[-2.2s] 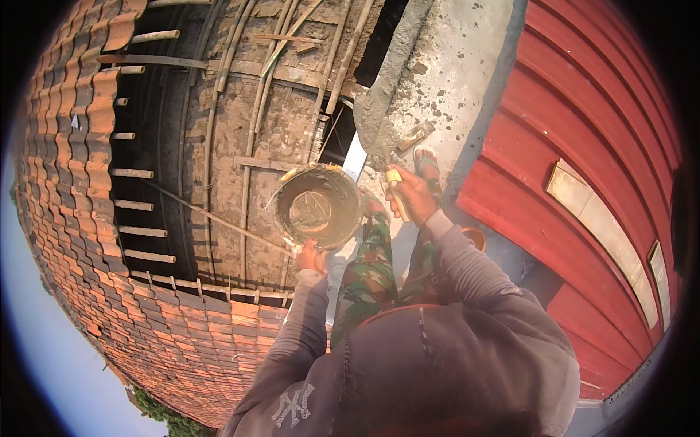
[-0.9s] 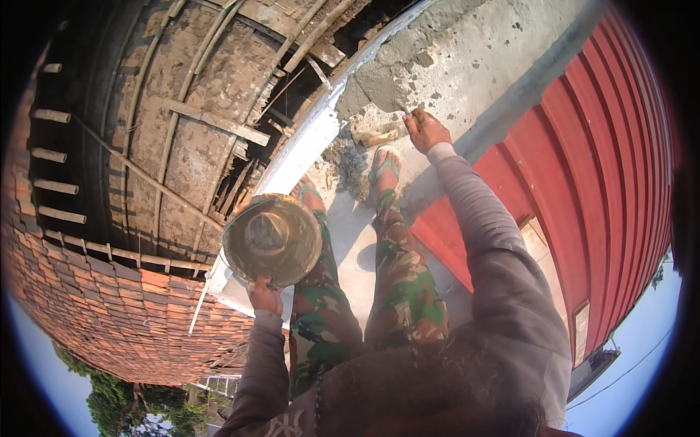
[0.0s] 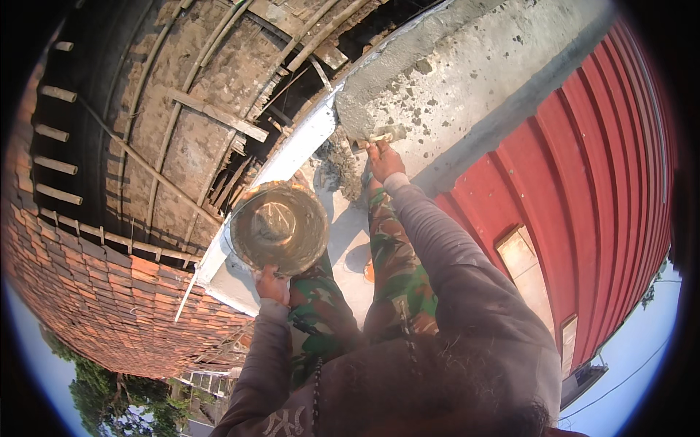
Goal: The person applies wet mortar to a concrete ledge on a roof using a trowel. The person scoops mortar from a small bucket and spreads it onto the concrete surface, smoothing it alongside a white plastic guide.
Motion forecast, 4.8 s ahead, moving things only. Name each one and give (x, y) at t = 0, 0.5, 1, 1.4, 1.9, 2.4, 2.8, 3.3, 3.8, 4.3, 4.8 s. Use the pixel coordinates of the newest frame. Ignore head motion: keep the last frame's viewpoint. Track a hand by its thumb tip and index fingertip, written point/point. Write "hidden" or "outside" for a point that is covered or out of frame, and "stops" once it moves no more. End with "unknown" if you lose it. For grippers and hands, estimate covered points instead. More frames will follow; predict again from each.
mortar-stained bucket, nearly empty: (279, 227) (260, 231) (247, 213) (311, 139) (437, 288) (493, 423) outside (463, 402) (411, 428) (309, 433) (268, 435)
pointed trowel with yellow handle: (362, 133) (438, 67) (339, 157) (347, 296) (442, 349) (478, 408) (483, 418) outside outside outside outside
left hand: (287, 274)/(277, 267) (262, 273)/(255, 265) (246, 250)/(242, 242) (269, 198)/(269, 164) (332, 329)/(297, 252) (405, 421)/outside outside (371, 402)/(374, 403) (326, 419)/(323, 416) (262, 410)/(255, 409) (222, 410)/(211, 408)
right hand: (371, 145)/(379, 145) (440, 78)/(427, 76) (346, 160)/(336, 165) (355, 326)/(384, 297) (428, 375)/(454, 335) (442, 413)/(458, 400) (468, 425)/(483, 407) (423, 431)/(439, 430) outside outside outside

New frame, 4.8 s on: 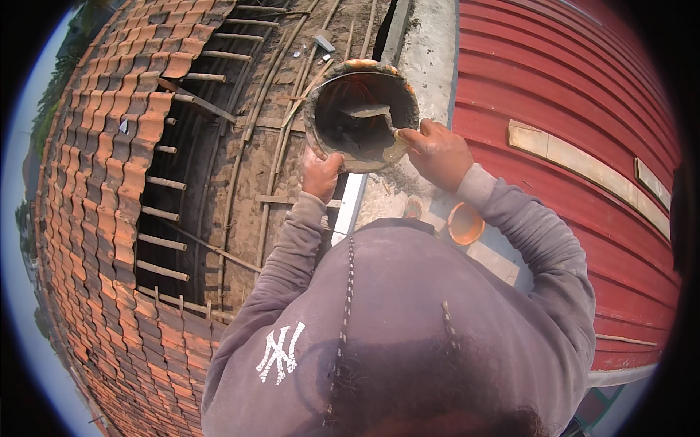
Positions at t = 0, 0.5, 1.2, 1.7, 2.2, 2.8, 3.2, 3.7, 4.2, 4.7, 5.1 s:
mortar-stained bucket, nearly empty: (362, 116) (358, 114) (346, 126) (350, 141) (356, 148) (360, 139) (367, 137) (362, 137) (375, 141) (377, 144) (330, 173)
pointed trowel with yellow handle: (384, 117) (384, 106) (375, 130) (386, 136) (362, 170) (361, 165) (393, 132) (381, 151) (405, 155) (371, 164) (378, 175)
left hand: (340, 159)/(334, 143) (336, 160)/(326, 138) (330, 174)/(325, 155) (329, 181)/(309, 143) (329, 186)/(311, 145) (342, 178)/(320, 138) (344, 178)/(320, 140) (343, 177)/(318, 138) (353, 180)/(337, 134) (352, 181)/(334, 150) (323, 201)/(316, 196)
right hand: (412, 149)/(406, 136) (397, 153)/(396, 133) (385, 172)/(386, 153) (397, 158)/(401, 154) (383, 183)/(383, 181) (375, 175)/(377, 178) (405, 166)/(402, 144) (399, 178)/(398, 162) (411, 161)/(415, 161) (386, 177)/(386, 183) (383, 190)/(380, 195)

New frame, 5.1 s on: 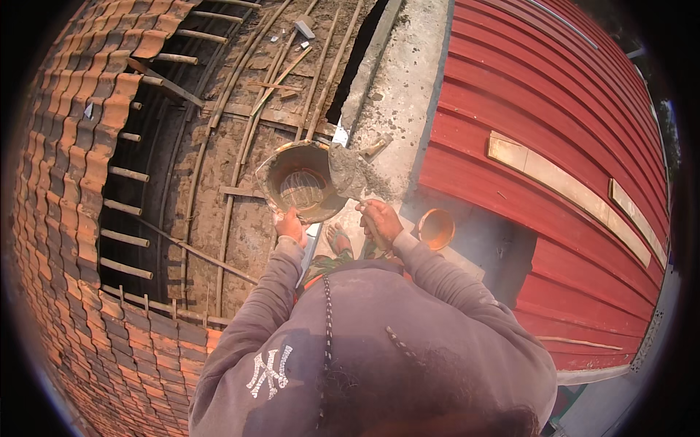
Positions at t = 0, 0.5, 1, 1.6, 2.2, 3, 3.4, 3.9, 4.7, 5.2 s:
mortar-stained bucket, nearly empty: (304, 181) (282, 305) (300, 321) (302, 310) (305, 304) (294, 297) (295, 298) (304, 301) (304, 287) (310, 176)
pointed trowel with yellow handle: (359, 191) (345, 167) (354, 157) (366, 133) (364, 127) (367, 148) (351, 167) (358, 135) (355, 157) (342, 157)
left hand: (296, 213)/(288, 206) (281, 324)/(283, 324) (301, 341)/(298, 340) (303, 332)/(303, 331) (304, 324)/(302, 322) (291, 317)/(290, 314) (292, 320)/(293, 318) (303, 322)/(300, 320) (304, 311)/(303, 309) (303, 206)/(291, 198)
right hand: (363, 208)/(359, 212) (345, 177)/(346, 175) (354, 166)/(355, 165) (372, 136)/(378, 136) (369, 130)/(375, 130) (362, 156)/(366, 157) (349, 175)/(350, 175) (354, 144)/(360, 145) (359, 162)/(363, 164) (366, 188)/(364, 175)

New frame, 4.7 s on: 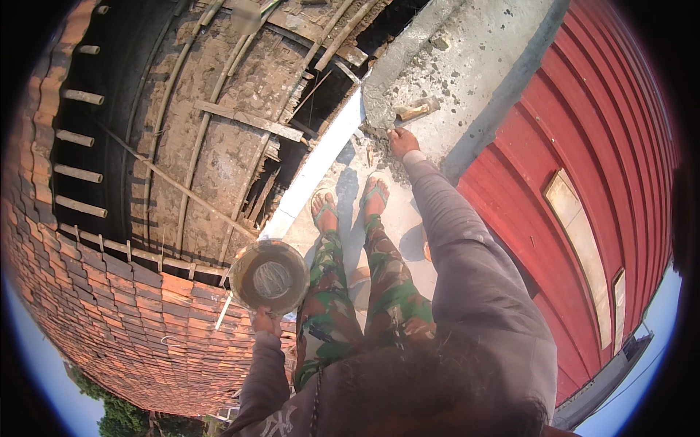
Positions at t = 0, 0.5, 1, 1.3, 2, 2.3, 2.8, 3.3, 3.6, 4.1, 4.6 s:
mortar-stained bucket, nearly empty: (269, 277) (304, 160) (452, 173) (551, 205) (651, 297) (653, 309) (663, 290) (650, 332) (647, 324) (639, 314) hidden
pointed trowel with yellow handle: (383, 120) (379, 190) (469, 258) (515, 283) (617, 321) (648, 329) (654, 322) (629, 352) (631, 346) (648, 334) (628, 315)
left hand: (265, 310)/(265, 304) (282, 212)/(265, 184) (384, 229)/(342, 144) (482, 255)/(472, 151) (590, 336)/(657, 291) unknown
right hand: (386, 131)/(391, 132) (401, 259)/(407, 231) (480, 296)/(489, 272) (512, 312)/(526, 281) (590, 348)/(607, 320) (612, 359)/(629, 332) (608, 352)/(635, 326) (598, 363)/(627, 353) (588, 361)/(614, 359) (603, 353)/(626, 348) (575, 346)/(609, 322)

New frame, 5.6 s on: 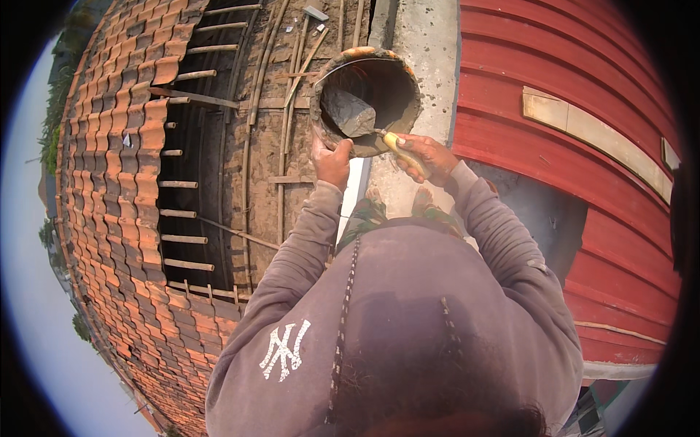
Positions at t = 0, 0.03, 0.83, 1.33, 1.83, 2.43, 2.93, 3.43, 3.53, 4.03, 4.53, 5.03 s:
mortar-stained bucket, nearly empty: (365, 102) (358, 108) (313, 270) (316, 251) (316, 257) (307, 238) (319, 158) (379, 151) (400, 163) (475, 220) (496, 235) (475, 238)
pointed trowel with yellow handle: (366, 123) (366, 127) (370, 121) (385, 100) (382, 141) (382, 124) (334, 152) (394, 187) (408, 204) (487, 306) (491, 322) (466, 303)
left hand: (346, 143)/(332, 127) (342, 146)/(330, 134) (311, 291)/(309, 291) (308, 275)/(309, 275) (307, 279)/(308, 279) (297, 260)/(298, 261) (308, 181)/(303, 176) (352, 166)/(352, 160) (370, 171)/(371, 171) (446, 223)/(447, 223) (475, 234)/(473, 236) (462, 223)/(457, 227)
right hand: (402, 140)/(388, 141) (398, 144)/(385, 143) (372, 136)/(378, 130) (391, 105)/(399, 101) (388, 146)/(395, 145) (384, 132)/(389, 133) (352, 180)/(358, 170) (406, 221)/(409, 214) (422, 239)/(424, 233) (458, 324)/(464, 320) (464, 331)/(472, 330) (436, 320)/(444, 315)

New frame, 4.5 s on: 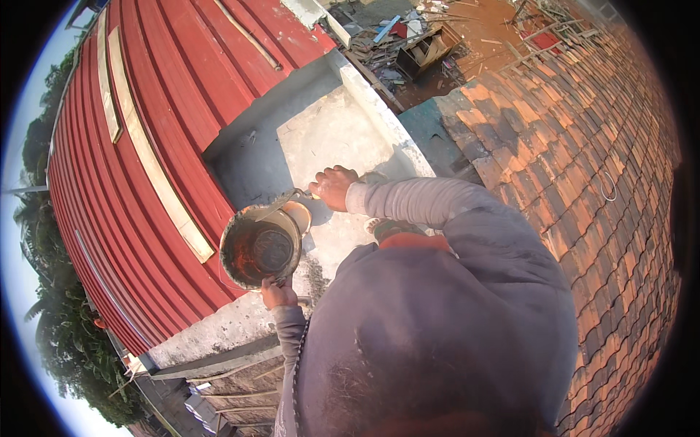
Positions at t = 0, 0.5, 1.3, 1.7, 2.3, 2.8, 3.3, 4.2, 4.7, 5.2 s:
mortar-stained bucket, nearly empty: (260, 248) (284, 249) (344, 189) (341, 144) (346, 147) (346, 147) (346, 147) hidden hidden hidden
pointed trowel with yellow handle: (293, 194) (305, 234) (392, 178) (363, 145) (360, 186) (343, 215) (339, 267) (326, 291) (314, 310) (327, 302)
bucket full of wet mortar: (374, 179) (374, 179) (374, 179) (374, 179) (369, 198) (353, 232) (350, 275) stops
left hand: (267, 278)/(271, 274) (277, 281)/(284, 278) (337, 213)/(328, 220) (392, 275)/(375, 289) (430, 286)/(425, 293) (409, 295)/(407, 301) (350, 313)/(347, 327) stops
right hand: (328, 200)/(321, 193) (343, 239)/(338, 231) (378, 175)/(380, 175) (358, 138)/(361, 137) (370, 195)/(370, 193) (353, 224)/(354, 220) (349, 268)/(351, 265) (326, 289)/(331, 286) (316, 306)/(322, 304) (327, 298)/(333, 295)

